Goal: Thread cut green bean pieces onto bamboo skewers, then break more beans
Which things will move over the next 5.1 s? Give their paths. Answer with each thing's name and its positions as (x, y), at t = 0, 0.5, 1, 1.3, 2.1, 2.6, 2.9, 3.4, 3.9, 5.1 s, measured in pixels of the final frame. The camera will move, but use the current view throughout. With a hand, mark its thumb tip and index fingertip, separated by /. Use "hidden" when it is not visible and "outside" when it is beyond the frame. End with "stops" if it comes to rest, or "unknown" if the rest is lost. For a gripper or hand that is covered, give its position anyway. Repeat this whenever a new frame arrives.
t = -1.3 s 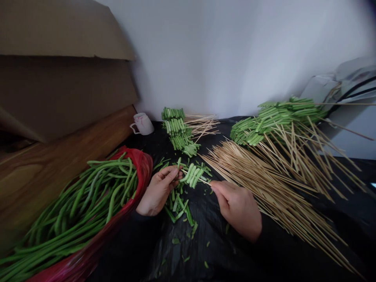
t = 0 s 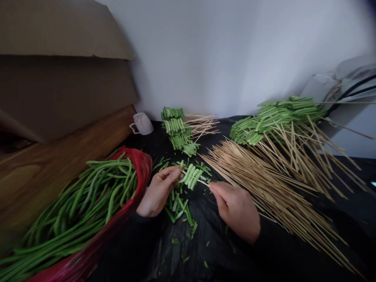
cut green bean piece: (182, 167) (181, 169) (185, 171) (189, 166) (187, 169) (184, 174) stops
left hand: (181, 170)/(182, 168) (182, 174)/(182, 173) (184, 174)/(184, 172) (180, 174)/(176, 179) (183, 175)/(184, 173) (178, 171)/(180, 166) (179, 171)/(181, 167) (180, 172)/(182, 168) (185, 174)/(186, 170) (181, 175)/(180, 175)
right hand: (215, 190)/(207, 189) (216, 190)/(206, 189) (216, 188)/(207, 188) (220, 183)/(211, 182) (217, 185)/(209, 184) (215, 189)/(208, 190) stops

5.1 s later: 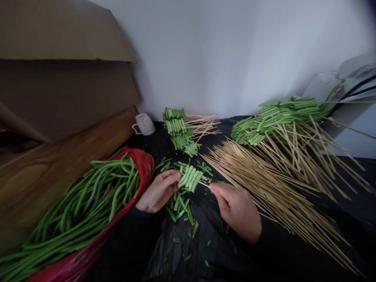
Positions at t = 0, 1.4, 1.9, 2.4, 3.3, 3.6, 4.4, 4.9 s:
bamboo skewer loaded with bean pieces: (198, 182) (200, 151) (187, 137) stops
cut green bean piece: (186, 176) (189, 151) hidden hidden hidden hidden hidden hidden
cut green bean piece: (181, 172) (185, 152) hidden hidden hidden hidden hidden hidden
left hand: (182, 175)/(182, 175) (179, 169)/(182, 170) (183, 172)/(187, 173) (185, 173)/(188, 175) (172, 165)/(175, 162) (173, 166)/(176, 164) (178, 171)/(179, 170) (179, 169)/(181, 169)
right hand: (217, 190)/(207, 191) (228, 149)/(226, 152) (201, 136)/(199, 136) (204, 137)/(204, 138) (227, 175)/(228, 176) (230, 176)/(230, 178) (230, 176)/(229, 177) (231, 173)/(228, 173)

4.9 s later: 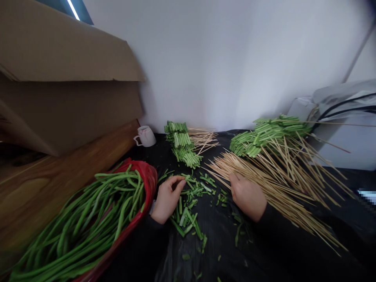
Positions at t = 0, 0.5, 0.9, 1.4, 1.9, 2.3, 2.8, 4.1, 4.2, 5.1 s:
thin bamboo skewer: hidden (214, 182) (214, 186) (213, 189) (214, 190) (220, 184) (219, 182) (215, 191) stops
cut green bean piece: (184, 180) (178, 177) (177, 176) (186, 181) (197, 207) (202, 210) (190, 181) (184, 181) stops
left hand: (186, 181)/(187, 180) (180, 176)/(180, 174) (178, 175)/(178, 172) (186, 180)/(188, 178) (190, 182)/(192, 179) (203, 206)/(195, 204) (192, 185)/(191, 183) (187, 181)/(185, 177) stops
right hand: (235, 183)/(232, 184) (225, 189)/(216, 183) (225, 191)/(215, 185) (225, 194)/(214, 188) (224, 194)/(214, 188) (228, 188)/(220, 183) (228, 188)/(218, 180) (225, 195)/(212, 187) stops

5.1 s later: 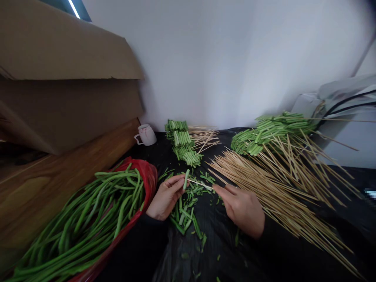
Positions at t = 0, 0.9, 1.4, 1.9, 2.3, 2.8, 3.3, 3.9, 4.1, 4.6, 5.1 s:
thin bamboo skewer: (214, 190) (214, 191) (214, 191) (214, 192) (214, 192) (214, 193) (213, 195) (227, 194) (226, 195) (225, 196) (223, 197)
cut green bean piece: (186, 179) (185, 179) (186, 180) (185, 181) (185, 182) (185, 183) (203, 191) (215, 187) (215, 187) (214, 189) (212, 191)
bunch of long green beans: hidden hidden hidden hidden hidden hidden hidden hidden hidden (109, 178) (78, 144)
left hand: (186, 180)/(187, 176) (186, 182)/(184, 176) (187, 183)/(185, 178) (186, 182)/(184, 180) (187, 185)/(185, 183) (188, 185)/(186, 183) (200, 192)/(199, 187) (130, 187)/(132, 183) (115, 183)/(114, 172) (111, 189)/(113, 187) (83, 142)/(74, 151)
right hand: (225, 194)/(213, 187) (225, 195)/(212, 187) (224, 196)/(212, 190) (224, 196)/(211, 189) (224, 198)/(211, 191) (224, 198)/(211, 191) (216, 197)/(208, 196) (221, 202)/(216, 206) (215, 201)/(214, 212) (203, 204)/(204, 217) (118, 190)/(122, 160)

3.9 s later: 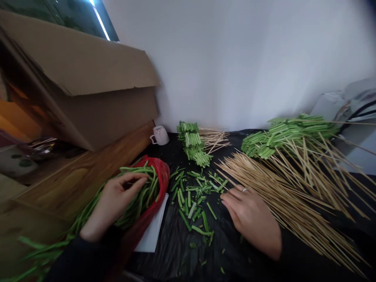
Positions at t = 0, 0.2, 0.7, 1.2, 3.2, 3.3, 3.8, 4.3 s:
bunch of long green beans: hidden hidden (130, 172) (112, 144) (191, 74) (189, 90) (165, 138) (151, 147)
left hand: (148, 180)/(149, 177) (136, 176)/(135, 167) (132, 181)/(133, 179) (116, 142)/(109, 149) (120, 164)/(123, 171) (125, 166)/(126, 169) (32, 106)/(42, 111) (139, 173)/(142, 144)
right hand: (228, 200)/(222, 204) (221, 199)/(220, 208) (210, 200)/(210, 212) (139, 182)/(142, 157) (176, 57)/(179, 73) (175, 70)/(181, 80) (145, 127)/(149, 134) (133, 136)/(140, 131)

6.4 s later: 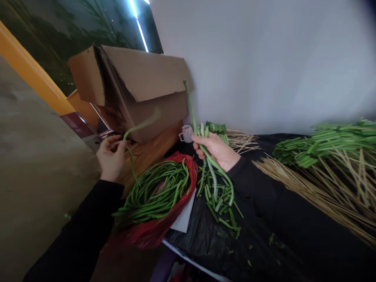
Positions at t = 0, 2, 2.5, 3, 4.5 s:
bunch of long green beans: (205, 149) hidden hidden (213, 179) (225, 202)
left hand: (128, 142)/(125, 139) (176, 226)/(182, 215) (181, 238)/(186, 217) (161, 203)/(162, 204) (166, 196)/(162, 206)

